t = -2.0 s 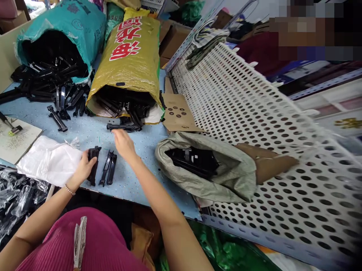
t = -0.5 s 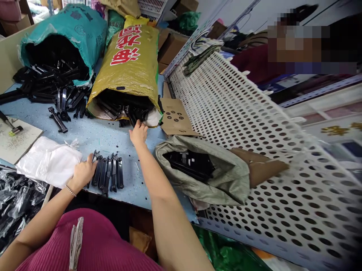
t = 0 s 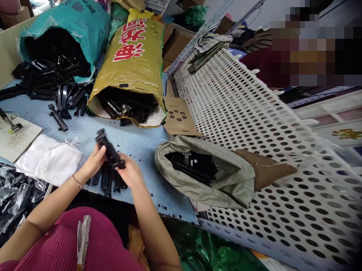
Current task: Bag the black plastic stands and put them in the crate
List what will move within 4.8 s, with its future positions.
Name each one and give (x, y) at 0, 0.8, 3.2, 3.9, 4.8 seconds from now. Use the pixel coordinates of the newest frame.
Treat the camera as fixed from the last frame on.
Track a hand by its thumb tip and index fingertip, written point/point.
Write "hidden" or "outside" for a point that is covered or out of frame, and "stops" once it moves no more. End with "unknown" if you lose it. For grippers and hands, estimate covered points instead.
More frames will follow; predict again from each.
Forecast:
black plastic stand: (110, 149) (88, 156) (95, 167) stops
black plastic stand: hidden hidden (90, 164) (77, 163) (73, 186)
left hand: (105, 147)/(107, 142) (93, 145)/(86, 141) unknown
right hand: (124, 153)/(117, 156) (89, 175)/(92, 180) (90, 188)/(91, 171) (81, 176)/(76, 173) (86, 191)/(72, 199)

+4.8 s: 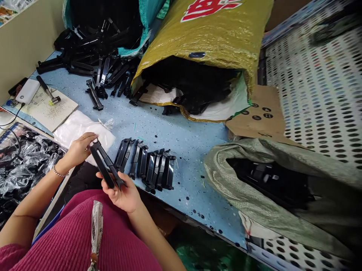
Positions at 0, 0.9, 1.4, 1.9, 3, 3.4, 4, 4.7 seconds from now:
black plastic stand: (124, 154) (124, 154) (124, 154) (122, 157) (122, 148) (115, 145) (105, 155) (105, 159)
black plastic stand: (106, 165) (108, 164) (43, 173) hidden hidden hidden hidden hidden
clear plastic bag: (96, 141) (105, 152) (39, 166) hidden hidden hidden hidden hidden
left hand: (89, 146)/(99, 138) (94, 165)/(108, 155) (50, 181)/(51, 176) (31, 175)/(26, 178) (92, 146)/(89, 143) (90, 146)/(95, 146) (93, 167)/(108, 156) (87, 161)/(100, 157)
right hand: (121, 173)/(103, 176) (115, 167)/(108, 169) (114, 172)/(111, 162) (129, 146)/(117, 145) (116, 158)/(114, 156) (111, 153)/(109, 152) (106, 166)/(103, 164) (111, 166)/(102, 165)

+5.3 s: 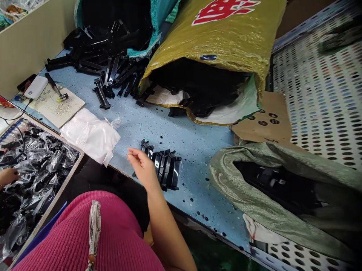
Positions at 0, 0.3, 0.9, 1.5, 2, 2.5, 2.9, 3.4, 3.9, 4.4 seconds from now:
black plastic stand: (160, 167) (160, 167) (160, 167) (160, 167) (160, 167) (160, 167) (160, 167) (160, 167) (153, 170) (143, 149)
black plastic stand: (146, 153) (143, 159) (136, 154) (104, 148) (110, 152) (131, 173) (117, 153) (55, 176) hidden hidden
clear plastic bag: hidden hidden (102, 139) (102, 141) (100, 143) (104, 140) (110, 142) (52, 172) hidden hidden
left hand: (30, 172)/(23, 177) (31, 161)/(27, 166) (108, 151)/(108, 150) (108, 150)/(103, 151) (94, 145)/(96, 148) (97, 148)/(107, 137) (98, 158)/(112, 143) (61, 179)/(62, 176) unknown
right hand: (129, 154)/(126, 149) (147, 159)/(152, 160) (131, 158)/(128, 152) (117, 153)/(117, 154) (126, 153)/(121, 152) (128, 169)/(119, 170) (116, 158)/(115, 149) (106, 177)/(101, 172) (161, 159)/(147, 156) (139, 156)/(133, 155)

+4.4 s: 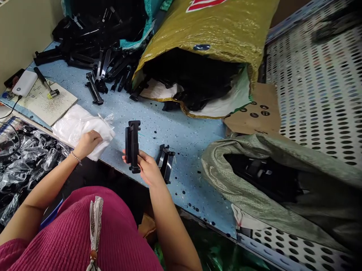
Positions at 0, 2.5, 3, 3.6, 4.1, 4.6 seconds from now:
black plastic stand: (165, 163) (165, 163) (165, 163) (157, 160) (121, 150) (117, 156)
black plastic stand: (133, 146) (87, 160) hidden hidden hidden hidden
clear plastic bag: (97, 135) (93, 154) hidden hidden hidden hidden
clear plastic bag: hidden hidden hidden (87, 133) (98, 139) (98, 139)
left hand: (101, 139)/(101, 142) (97, 185)/(110, 171) unknown
right hand: (131, 153)/(127, 151) (93, 168)/(94, 170) (158, 160)/(158, 154) (157, 165)/(156, 163) (121, 155)/(116, 154) (115, 162)/(111, 164)

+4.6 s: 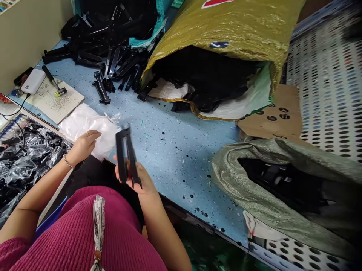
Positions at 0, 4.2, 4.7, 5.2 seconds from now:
left hand: (93, 141)/(101, 136) (36, 193)/(31, 194) (24, 212)/(17, 208) (12, 243)/(7, 245)
right hand: (122, 162)/(118, 164) (108, 149)/(112, 147) (108, 150)/(111, 148) unknown

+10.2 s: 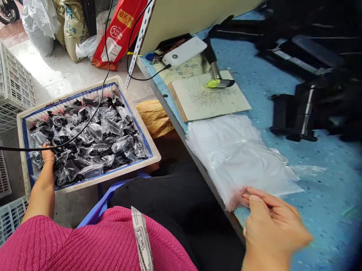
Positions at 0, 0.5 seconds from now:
left hand: (56, 147)/(55, 143) (76, 151)/(74, 147)

